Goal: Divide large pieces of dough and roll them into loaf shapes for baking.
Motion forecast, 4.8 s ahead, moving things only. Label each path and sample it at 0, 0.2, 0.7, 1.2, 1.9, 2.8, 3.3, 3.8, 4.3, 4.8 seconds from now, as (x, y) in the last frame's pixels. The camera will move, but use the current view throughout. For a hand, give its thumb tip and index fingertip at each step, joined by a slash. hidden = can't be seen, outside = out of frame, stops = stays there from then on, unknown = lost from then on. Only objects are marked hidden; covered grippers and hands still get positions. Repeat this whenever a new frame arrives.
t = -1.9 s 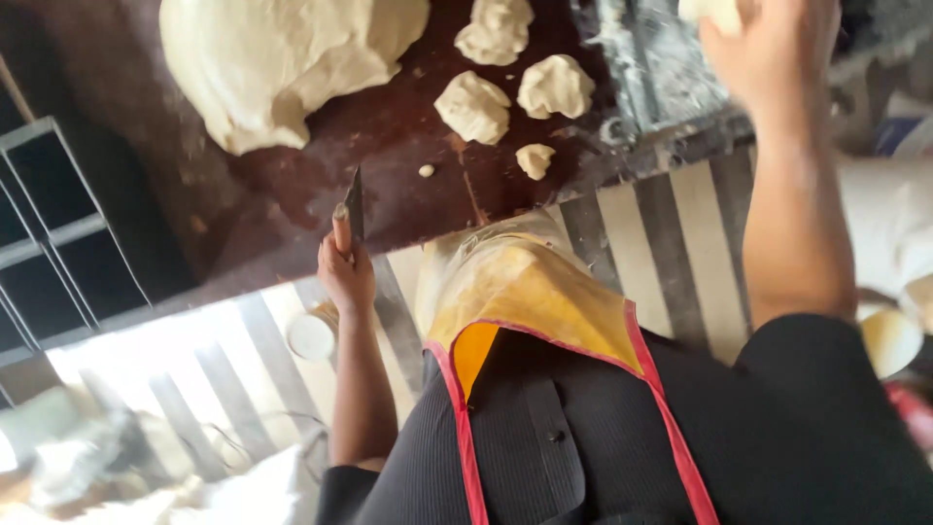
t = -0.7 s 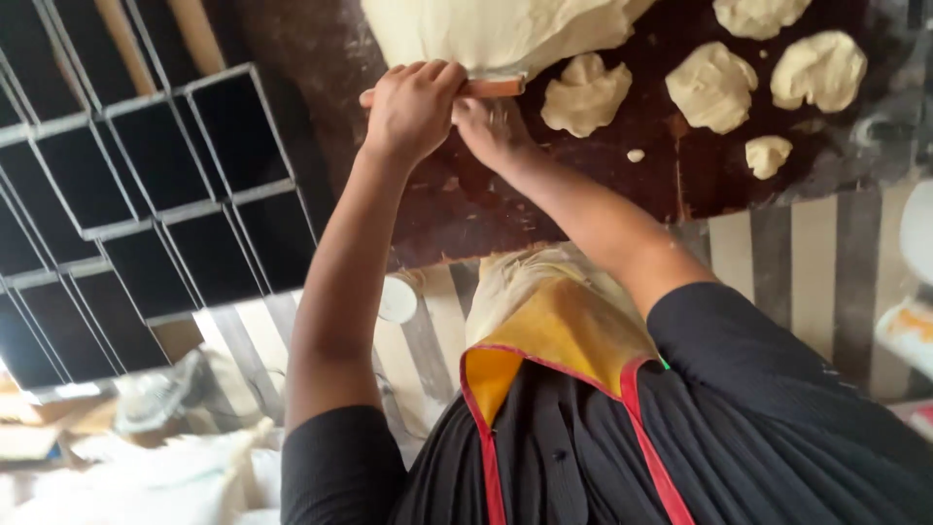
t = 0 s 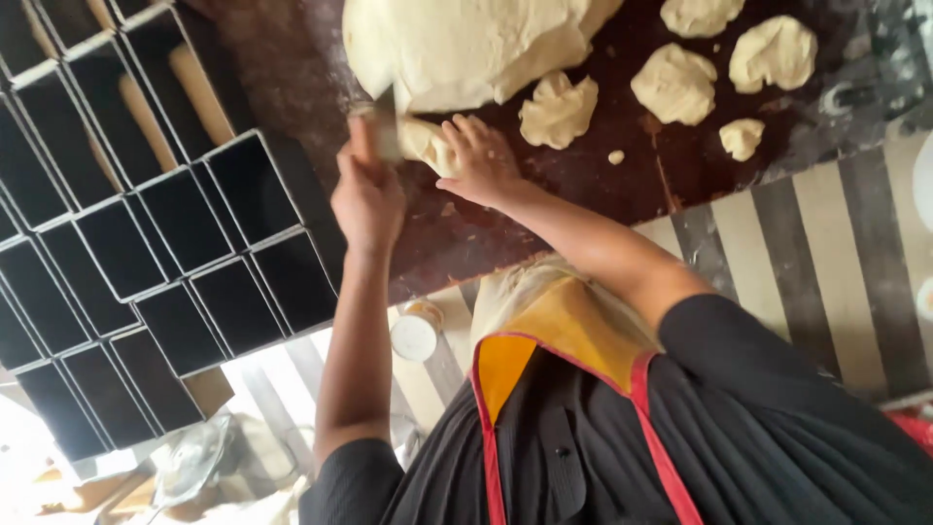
metal dough scraper with wooden handle: (376, 128) (434, 129) (490, 115) (513, 140) (767, 210) (767, 180) (734, 216) (665, 254) (640, 242) (444, 278)
portion of pale dough: (430, 144) (456, 154) (665, 164) hidden hidden hidden hidden hidden hidden hidden
stubby piece of pale dough: hidden (416, 118) (416, 118) (416, 118) (416, 118) (416, 118) (416, 118) (416, 118) (416, 118) (438, 144)
small scrap of dough: (741, 139) (741, 139) (741, 139) (741, 139) (737, 182) (731, 162) (829, 194) stops
left hand: (391, 157)/(373, 134) (430, 172)/(423, 152) (473, 148)/(486, 83) (504, 176)/(499, 158) (744, 235)/(759, 180) (739, 212)/(751, 151) (718, 237)/(725, 194) (661, 270)/(641, 241) (633, 265)/(616, 239) (458, 296)/(430, 290)
right hand: (445, 173)/(447, 128) (454, 172)/(450, 137) (662, 186)/(673, 127) outside (751, 195)/(757, 179) (752, 192)/(759, 175) outside unknown

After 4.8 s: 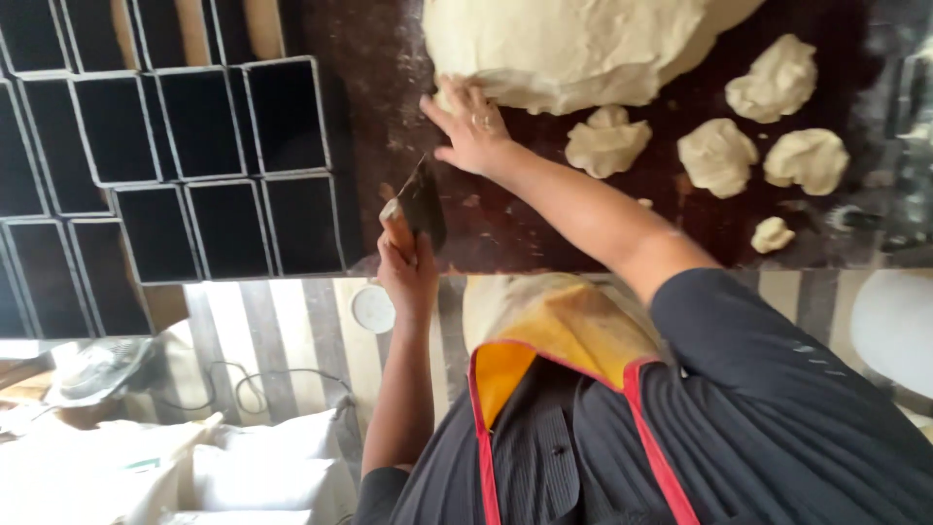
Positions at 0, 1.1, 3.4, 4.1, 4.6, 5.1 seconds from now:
metal dough scraper with wooden handle: (417, 211) (464, 74) outside (538, 184) (659, 140) outside
stubby piece of pale dough: (452, 99) (504, 139) outside outside outside outside
small scrap of dough: (773, 235) (773, 235) (773, 235) (691, 204) (756, 203) (756, 203)
left hand: (424, 234)/(399, 218) (432, 90)/(435, 79) outside (538, 207)/(520, 179) (649, 180)/(652, 140) outside
right hand: (440, 149)/(423, 96) (497, 174)/(486, 166) outside (682, 214)/(712, 181) unknown

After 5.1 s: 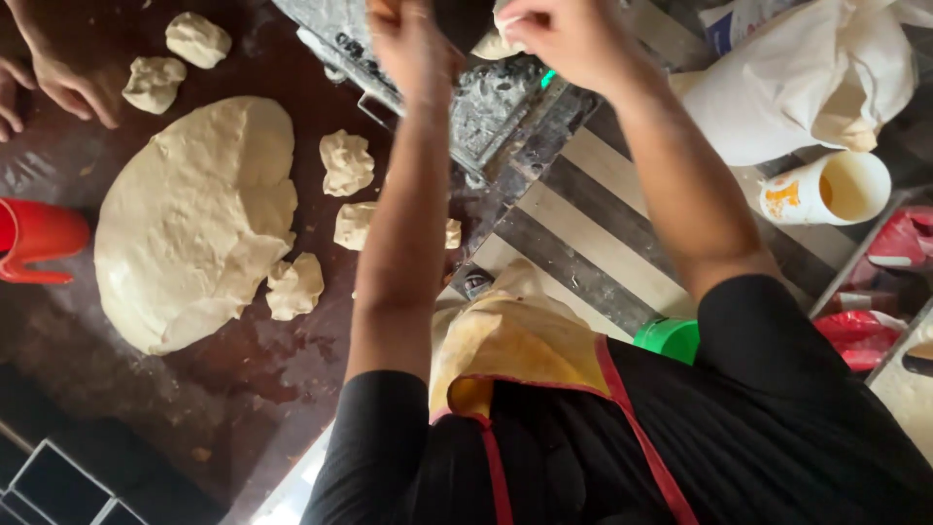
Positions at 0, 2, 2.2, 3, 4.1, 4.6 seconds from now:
metal dough scraper with wooden handle: (452, 22) (214, 420) (207, 417) (166, 259) stops
portion of pale dough: (294, 286) (294, 286) (294, 286) (326, 244) (304, 379) (233, 371)
small scrap of dough: (452, 233) (452, 233) (452, 233) (452, 233) (435, 250) (444, 205)
left hand: outside/(409, 4) (265, 417)/(250, 420) (260, 412)/(240, 415) (363, 246)/(322, 244) (305, 374)/(281, 387) (241, 360)/(223, 358)

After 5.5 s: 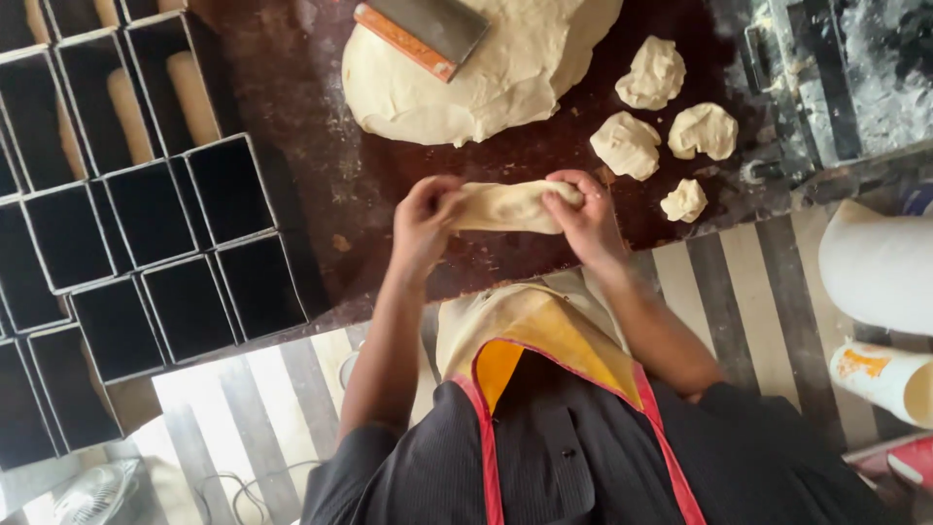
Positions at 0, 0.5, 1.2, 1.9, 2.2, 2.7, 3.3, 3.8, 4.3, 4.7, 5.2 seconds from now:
portion of pale dough: (510, 206) (458, 193) (465, 179) (497, 200) (533, 206) (521, 220) (516, 236) (497, 218) (509, 230) (500, 231) (508, 221)
left hand: (460, 194)/(458, 187) (450, 182)/(443, 160) (455, 196)/(441, 162) (425, 199)/(421, 192) (510, 201)/(510, 188) (520, 188)/(508, 157) (549, 205)/(531, 173) (522, 254)/(496, 208) (498, 220)/(495, 208) (512, 261)/(501, 225) (512, 283)/(498, 233)
right hand: (552, 194)/(553, 176) (470, 189)/(465, 165) (478, 196)/(480, 155) (577, 196)/(578, 189) (564, 205)/(565, 197) (532, 242)/(534, 216) (491, 253)/(498, 225) (508, 270)/(511, 218) (507, 214)/(503, 206) (505, 260)/(504, 228) (509, 293)/(506, 228)

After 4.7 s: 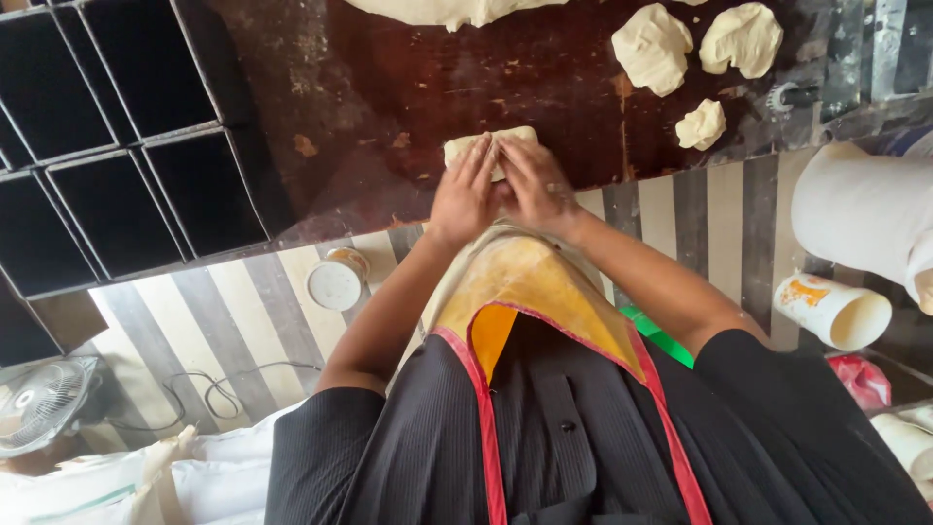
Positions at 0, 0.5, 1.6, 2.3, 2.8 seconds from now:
portion of pale dough: (491, 152) (498, 138) (497, 108) (507, 126) (509, 155)
left hand: (504, 187)/(494, 143) (502, 212)/(489, 152) (503, 177)/(490, 122) (491, 174)/(496, 144) (511, 153)/(514, 117)
right hand: (496, 185)/(497, 147) (498, 223)/(499, 147) (502, 178)/(501, 119) (522, 160)/(513, 146) (511, 163)/(512, 132)

